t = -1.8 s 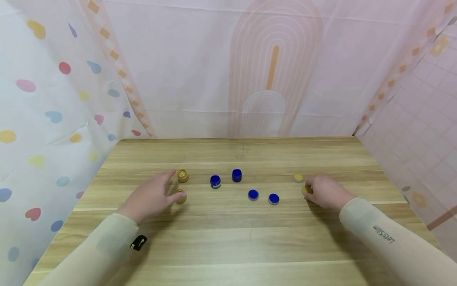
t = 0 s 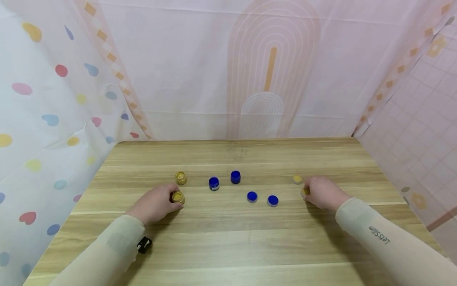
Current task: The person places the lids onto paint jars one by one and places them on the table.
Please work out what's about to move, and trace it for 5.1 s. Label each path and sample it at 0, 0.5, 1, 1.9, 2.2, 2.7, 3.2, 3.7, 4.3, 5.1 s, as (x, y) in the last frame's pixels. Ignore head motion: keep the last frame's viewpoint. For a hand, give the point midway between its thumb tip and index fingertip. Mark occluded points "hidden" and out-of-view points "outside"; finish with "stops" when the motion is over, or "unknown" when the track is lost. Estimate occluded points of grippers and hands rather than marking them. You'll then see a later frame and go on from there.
yellow paint jar: (178, 198) (178, 197) (186, 194) (226, 195) (234, 197) (239, 199) stops
yellow jar lid: (306, 191) (305, 191) (302, 188) (266, 185) (250, 188) (242, 193) stops
left hand: (173, 201) (173, 200) (182, 196) (219, 198) (226, 201) (232, 202) stops
right hand: (293, 195) (294, 195) (288, 191) (253, 186) (237, 191) (231, 195) stops

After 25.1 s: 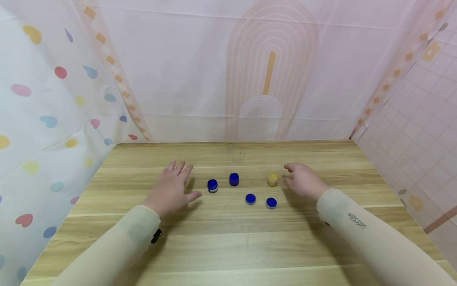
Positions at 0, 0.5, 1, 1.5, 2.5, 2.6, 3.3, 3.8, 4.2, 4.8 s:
left hand: (187, 178) (170, 175) (169, 177) (172, 181) (173, 180) (173, 180) (173, 180) (172, 181) (173, 181) (181, 179)
right hand: (273, 173) (280, 173) (281, 174) (282, 175) (282, 180) (282, 180) (282, 181) (281, 181) (281, 181) (275, 174)

